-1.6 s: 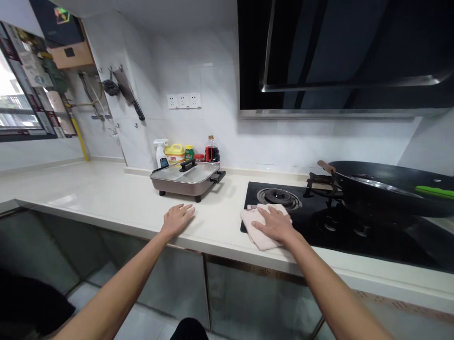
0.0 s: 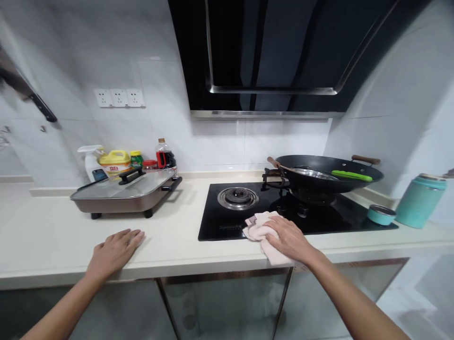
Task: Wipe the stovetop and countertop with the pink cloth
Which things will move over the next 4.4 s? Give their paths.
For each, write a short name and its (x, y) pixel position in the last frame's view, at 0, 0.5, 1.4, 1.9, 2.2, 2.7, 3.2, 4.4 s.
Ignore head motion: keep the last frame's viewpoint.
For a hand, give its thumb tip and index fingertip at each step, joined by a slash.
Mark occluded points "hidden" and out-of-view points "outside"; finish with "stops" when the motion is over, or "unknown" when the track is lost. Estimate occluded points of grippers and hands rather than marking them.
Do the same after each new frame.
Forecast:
pink cloth: (268, 237) (246, 241) (205, 247) (274, 237) (346, 250) (336, 244) (196, 259) (299, 249)
left hand: (135, 240)/(143, 234) (137, 238)/(141, 233) (165, 232)/(165, 227) (163, 232)/(164, 233) (165, 232)/(165, 234) (168, 232)/(167, 234) (165, 232)/(165, 232) (163, 233)/(165, 236)

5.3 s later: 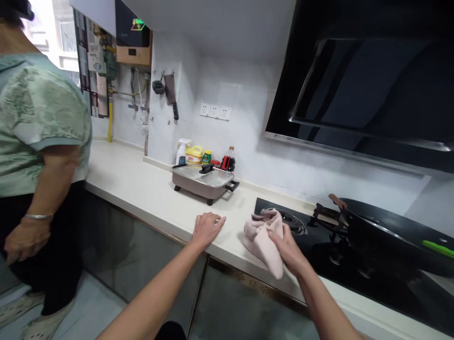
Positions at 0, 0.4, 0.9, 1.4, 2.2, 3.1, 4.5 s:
pink cloth: (264, 239) (274, 249) (256, 233) (220, 237) (280, 275) (351, 307) (283, 283)
left hand: (224, 219)/(222, 223) (225, 220)/(223, 224) (225, 221)/(224, 222) (216, 214)/(217, 213) (217, 221)/(214, 223) (220, 219)/(217, 222) (285, 300)/(295, 276)
right hand: (270, 233)/(270, 225) (279, 234)/(276, 231) (252, 231)/(257, 220) (211, 238)/(214, 222) (290, 287)/(279, 266) (365, 336)/(355, 301) (311, 271)/(307, 262)

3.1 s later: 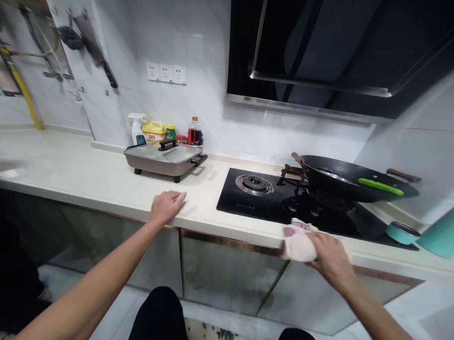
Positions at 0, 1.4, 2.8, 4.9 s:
pink cloth: (300, 242) (246, 237) (205, 232) (215, 175)
left hand: (184, 195)/(183, 199) (249, 250)/(255, 230) (206, 246)/(207, 222) (223, 167)/(220, 169)
right hand: (308, 258)/(303, 237) (272, 222)/(271, 216) (270, 222)/(273, 213) unknown

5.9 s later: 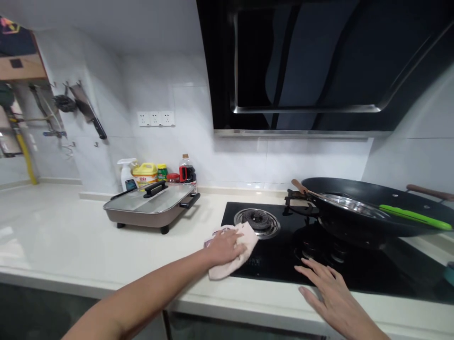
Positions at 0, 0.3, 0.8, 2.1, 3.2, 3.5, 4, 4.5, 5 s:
pink cloth: (233, 249) (259, 268) (283, 232) (285, 236) (266, 309) (250, 303) (205, 298) (290, 283) (369, 284)
left hand: (247, 246)/(244, 235) (280, 272)/(275, 254) (298, 226)/(290, 223) (299, 234)/(293, 231) (265, 324)/(271, 291) (194, 258)/(196, 250) stops
right hand: (301, 289)/(295, 270) (301, 289)/(296, 271) (304, 284)/(300, 272) (312, 274)/(307, 274) (267, 320)/(263, 280) (241, 326)/(242, 266) (195, 331)/(201, 285) (291, 266)/(291, 253) (381, 273)/(387, 279)

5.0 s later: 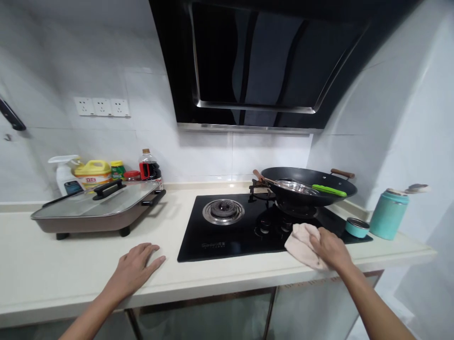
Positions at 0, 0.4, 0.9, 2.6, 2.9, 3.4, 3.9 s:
pink cloth: (306, 246) (305, 226) hidden hidden (226, 239) (255, 254) (309, 244)
right hand: (312, 235)/(316, 239) (299, 217)/(302, 216) unknown

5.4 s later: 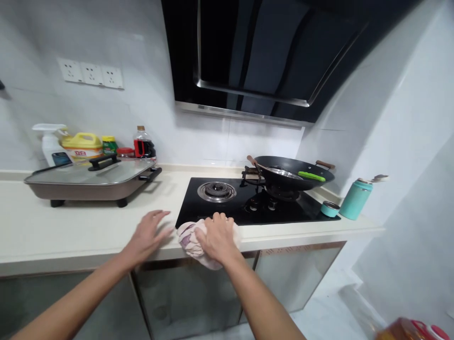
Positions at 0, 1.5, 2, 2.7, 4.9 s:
pink cloth: (204, 242) (216, 240) stops
teal thermos bottle: (355, 199) hidden hidden (369, 202) (349, 197)
left hand: (171, 227)/(170, 214) (201, 251)/(213, 220) (205, 249)/(214, 220) (205, 248)/(215, 219) (206, 256)/(215, 222)

